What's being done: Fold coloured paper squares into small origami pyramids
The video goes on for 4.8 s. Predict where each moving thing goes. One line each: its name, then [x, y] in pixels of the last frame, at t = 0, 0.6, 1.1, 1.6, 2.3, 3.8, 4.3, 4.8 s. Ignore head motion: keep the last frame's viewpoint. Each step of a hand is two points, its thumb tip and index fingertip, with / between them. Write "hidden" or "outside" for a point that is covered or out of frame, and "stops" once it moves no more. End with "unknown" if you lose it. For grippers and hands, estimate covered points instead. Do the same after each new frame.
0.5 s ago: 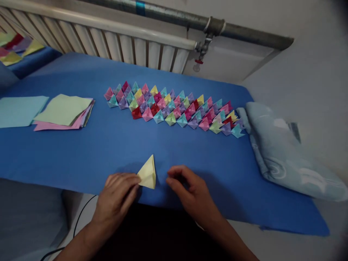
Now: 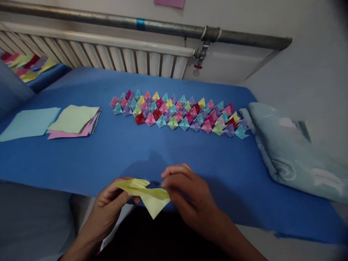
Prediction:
yellow folded origami paper: [148, 195] [146, 195] [160, 190] [158, 182] [157, 178] [158, 180] [159, 187] [155, 179]
left hand: [132, 190]/[136, 182] [134, 192]/[134, 188] [144, 182]/[149, 171] [154, 171]/[154, 159] [153, 167]/[155, 155] [154, 171]/[153, 165] [161, 177]/[158, 178] [152, 164]/[149, 175]
right hand: [171, 185]/[163, 189] [165, 196]/[156, 203] [163, 182]/[156, 189] [164, 174]/[155, 162] [165, 169]/[159, 169] [171, 175]/[164, 164] [162, 177]/[165, 183] [161, 182]/[163, 168]

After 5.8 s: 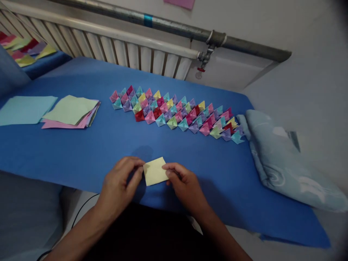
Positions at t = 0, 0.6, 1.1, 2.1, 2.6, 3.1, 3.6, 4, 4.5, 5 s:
left hand: [143, 167]/[144, 164] [142, 177]/[149, 177] [144, 180]/[149, 173] [142, 166]/[141, 169] [141, 166]/[148, 162] [140, 172]/[150, 170] [138, 171]/[149, 170] [140, 173]/[148, 169] [144, 167]/[144, 169] [145, 165]/[142, 168]
right hand: [167, 172]/[162, 170] [168, 181]/[158, 177] [164, 180]/[153, 173] [163, 165]/[163, 172] [166, 166]/[165, 164] [155, 180]/[150, 171] [154, 178]/[148, 171] [154, 171]/[151, 172] [153, 168]/[153, 171] [153, 166]/[154, 168]

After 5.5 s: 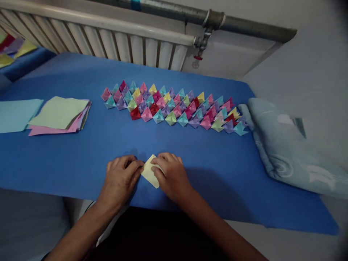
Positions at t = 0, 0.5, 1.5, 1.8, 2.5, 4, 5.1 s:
yellow folded origami paper: [152, 171] [157, 173] [155, 181] [155, 178] [163, 173] stops
left hand: [141, 167]/[143, 165] [151, 165]/[158, 163] [146, 170]/[149, 166] [156, 174]/[156, 165] [159, 171]/[156, 170] [155, 173]/[153, 174] [155, 170]/[149, 174]
right hand: [154, 166]/[150, 164] [169, 160]/[165, 160] [165, 179]/[166, 178] [167, 178]/[167, 183] [168, 176]/[171, 183] [174, 178]/[175, 184] [174, 177]/[172, 179]

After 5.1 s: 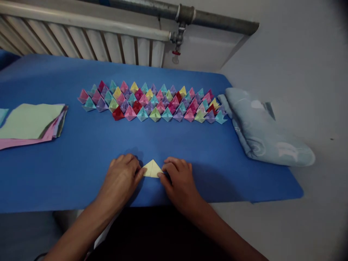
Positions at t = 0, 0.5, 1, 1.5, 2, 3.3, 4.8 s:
yellow folded origami paper: [152, 170] [152, 169] [151, 169] [154, 168] [155, 170] [155, 157] [152, 170]
left hand: [143, 167]/[138, 172] [142, 166]/[136, 172] [137, 187]/[149, 175] [140, 182]/[151, 171] [146, 178]/[156, 169] [151, 156]/[151, 158] [151, 166]/[144, 152]
right hand: [162, 171]/[160, 173] [152, 185]/[147, 173] [152, 187]/[147, 174] [152, 187]/[147, 175] [167, 191]/[160, 178] [167, 167]/[166, 160] [160, 165]/[157, 163]

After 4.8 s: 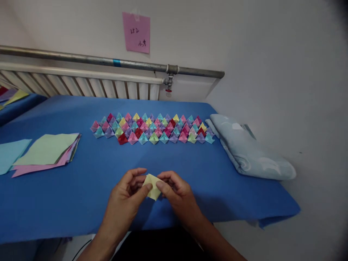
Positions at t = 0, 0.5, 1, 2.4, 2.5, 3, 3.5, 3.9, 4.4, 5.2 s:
yellow folded origami paper: [153, 186] [153, 193] [150, 190] [150, 195] stops
left hand: [152, 182]/[146, 171] [153, 181]/[150, 179] [151, 179]/[146, 176] [140, 198]/[153, 184] [140, 197]/[154, 184] [141, 199]/[153, 190] [141, 199]/[150, 193] [143, 203]/[149, 196] [145, 203]/[150, 200] [144, 202]/[150, 199]
right hand: [159, 182]/[157, 180] [155, 185]/[158, 193] [151, 194]/[152, 177] [152, 200]/[149, 198] [151, 201]/[149, 199] [164, 191]/[159, 192] [159, 201]/[152, 199] [159, 199]/[152, 195] [160, 197]/[154, 197] [160, 200]/[152, 198]

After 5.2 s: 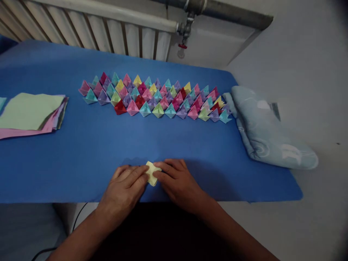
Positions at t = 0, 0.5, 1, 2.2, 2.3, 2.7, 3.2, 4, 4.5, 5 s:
yellow folded origami paper: [152, 173] [153, 173] [152, 173] [152, 173] [151, 173] [151, 173] [152, 174] [152, 174] [154, 174] [145, 166]
left hand: [143, 179]/[150, 176] [144, 180]/[153, 175] [144, 179]/[152, 174] [146, 171]/[145, 173] [146, 171]/[144, 173] [146, 170]/[143, 174] [144, 171]/[147, 165] [144, 169]/[152, 164] [145, 162]/[155, 161] [145, 170]/[142, 164]
right hand: [161, 178]/[153, 175] [162, 176]/[154, 171] [161, 173]/[156, 172] [159, 167]/[158, 170] [159, 166]/[159, 170] [159, 166]/[160, 170] [158, 167]/[163, 168] [153, 168]/[157, 164] [170, 161]/[172, 157] [164, 168]/[164, 159]

